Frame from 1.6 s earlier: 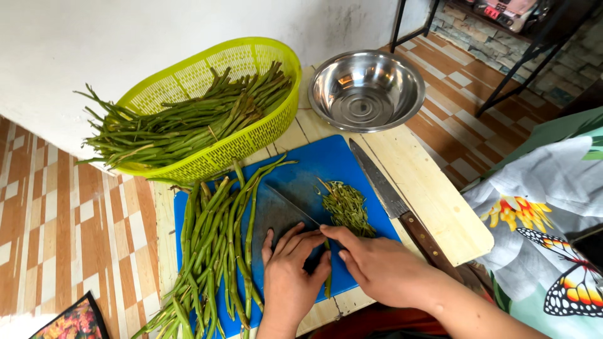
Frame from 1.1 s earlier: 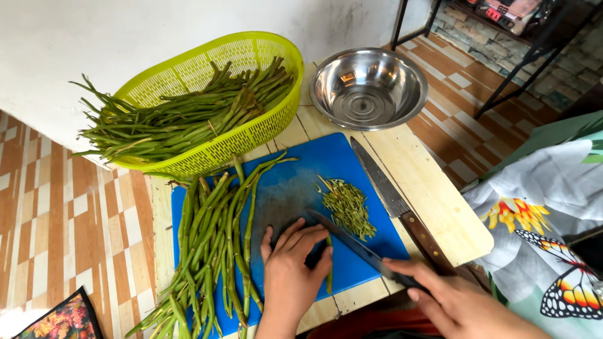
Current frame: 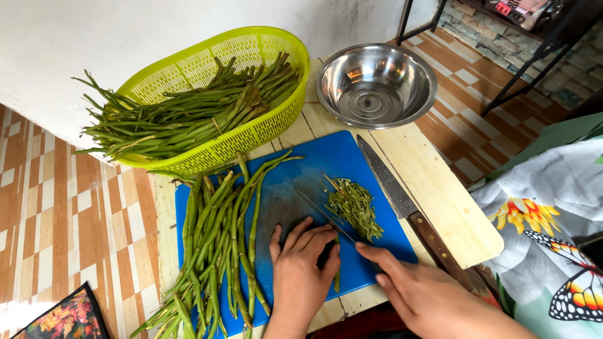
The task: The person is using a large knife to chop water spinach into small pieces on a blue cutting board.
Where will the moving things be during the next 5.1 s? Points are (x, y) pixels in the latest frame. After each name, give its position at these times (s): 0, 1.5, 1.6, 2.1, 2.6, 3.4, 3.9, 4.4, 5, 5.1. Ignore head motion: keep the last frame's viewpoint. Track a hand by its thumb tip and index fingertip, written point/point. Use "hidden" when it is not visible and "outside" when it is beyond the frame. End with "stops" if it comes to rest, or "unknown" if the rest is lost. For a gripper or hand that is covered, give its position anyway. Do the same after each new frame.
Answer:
black-handled knife: (345, 234) (361, 247) (361, 246) (331, 223) (328, 220) (365, 248) (355, 248) (325, 221) (366, 245) (363, 243)
right hand: (379, 282)/(358, 244) (406, 299)/(385, 262) (408, 300)/(387, 263) (365, 267)/(347, 233) (364, 260)/(345, 227) (412, 299)/(389, 262) (398, 302)/(375, 264) (358, 264)/(341, 231) (407, 293)/(386, 257) (398, 288)/(379, 252)

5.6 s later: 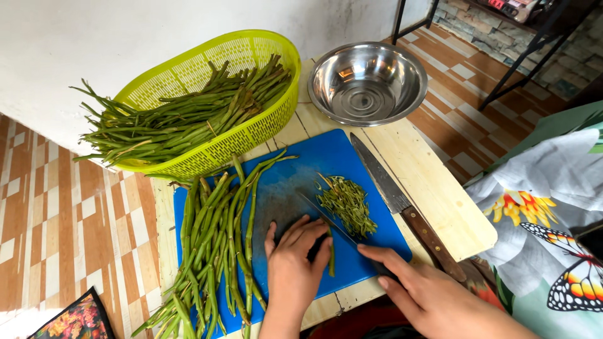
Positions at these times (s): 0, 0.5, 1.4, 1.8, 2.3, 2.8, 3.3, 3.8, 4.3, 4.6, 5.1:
black-handled knife: (346, 236) (340, 230) (334, 226) (320, 215) (303, 204) (350, 236) (341, 230) (340, 227) (338, 225) (337, 224) (309, 204)
right hand: (385, 285)/(363, 249) (377, 274)/(358, 239) (374, 270)/(352, 236) (353, 253)/(334, 222) (336, 240)/(319, 213) (390, 277)/(368, 244) (381, 274)/(359, 238) (379, 268)/(355, 235) (380, 267)/(355, 232) (375, 267)/(352, 234) (342, 241)/(327, 215)

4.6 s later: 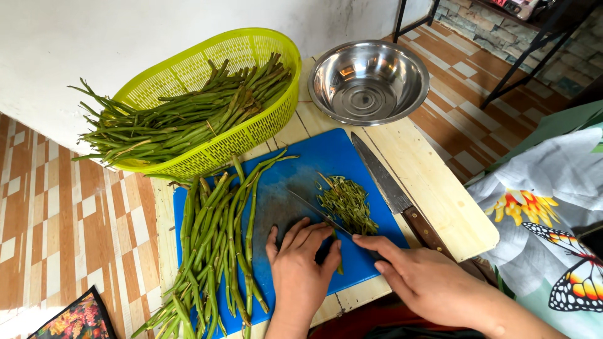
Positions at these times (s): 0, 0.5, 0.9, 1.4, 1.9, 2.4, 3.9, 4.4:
black-handled knife: (338, 226) (310, 206) (336, 222) (341, 229) (340, 226) (337, 225) (305, 205) (348, 233)
left hand: (337, 246)/(329, 233) (336, 249)/(329, 233) (338, 247)/(330, 233) (337, 246)/(329, 234) (337, 247)/(332, 235) (337, 248)/(332, 235) (337, 249)/(331, 235) (349, 260)/(331, 236)
right hand: (377, 269)/(354, 236) (344, 243)/(329, 217) (373, 262)/(352, 229) (383, 272)/(360, 239) (381, 267)/(358, 233) (378, 265)/(355, 232) (340, 240)/(326, 215) (395, 270)/(372, 242)

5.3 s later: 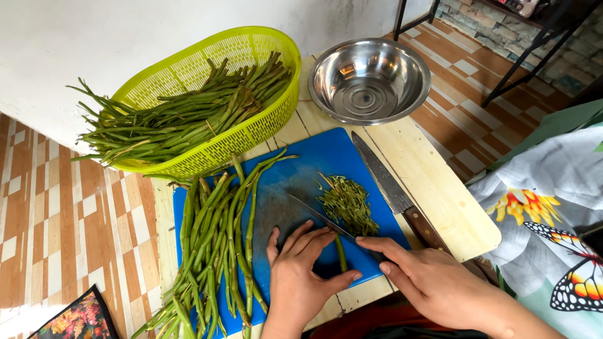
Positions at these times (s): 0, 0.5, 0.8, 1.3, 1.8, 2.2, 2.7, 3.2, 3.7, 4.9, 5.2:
black-handled knife: (339, 230) (326, 221) (312, 211) (344, 232) (341, 230) (340, 230) (325, 220) (332, 224) (334, 225) (310, 213) (330, 224)
right hand: (384, 268)/(360, 237) (364, 260)/(343, 229) (349, 248)/(332, 220) (384, 270)/(362, 238) (387, 269)/(362, 237) (384, 271)/(360, 239) (362, 258)/(342, 228) (372, 258)/(350, 229) (375, 263)/(352, 232) (347, 248)/(329, 222) (370, 263)/(349, 233)

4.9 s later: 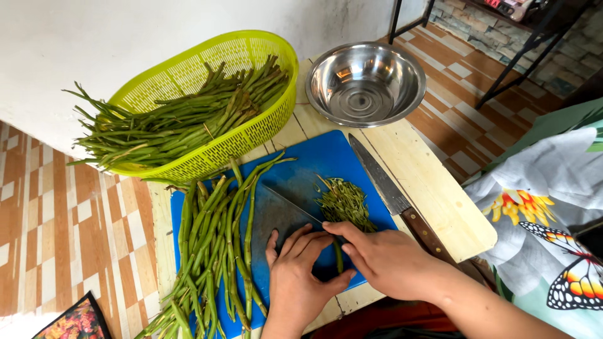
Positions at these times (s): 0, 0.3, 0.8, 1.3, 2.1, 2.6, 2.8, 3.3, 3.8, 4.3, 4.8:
black-handled knife: (310, 216) (329, 226) (342, 227) (337, 230) (334, 230) (320, 221) (312, 216) (347, 234) (341, 234) (336, 232) (309, 215)
right hand: (346, 250)/(329, 224) (369, 265)/(349, 235) (380, 263)/(358, 230) (377, 269)/(356, 238) (377, 266)/(353, 236) (356, 254)/(337, 226) (347, 252)/(331, 226) (387, 270)/(367, 240) (387, 272)/(362, 241) (379, 269)/(356, 238) (344, 249)/(326, 222)

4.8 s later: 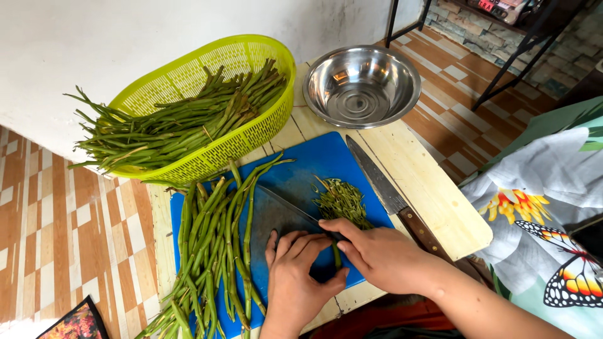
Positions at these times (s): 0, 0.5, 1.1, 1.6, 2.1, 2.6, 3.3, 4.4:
black-handled knife: (306, 215) (336, 232) (335, 233) (328, 230) (324, 224) (328, 230) (313, 221) (335, 233)
right hand: (342, 248)/(324, 221) (378, 267)/(356, 235) (379, 271)/(356, 239) (371, 268)/(348, 238) (364, 257)/(344, 229) (370, 267)/(347, 236) (349, 256)/(331, 229) (379, 267)/(355, 237)

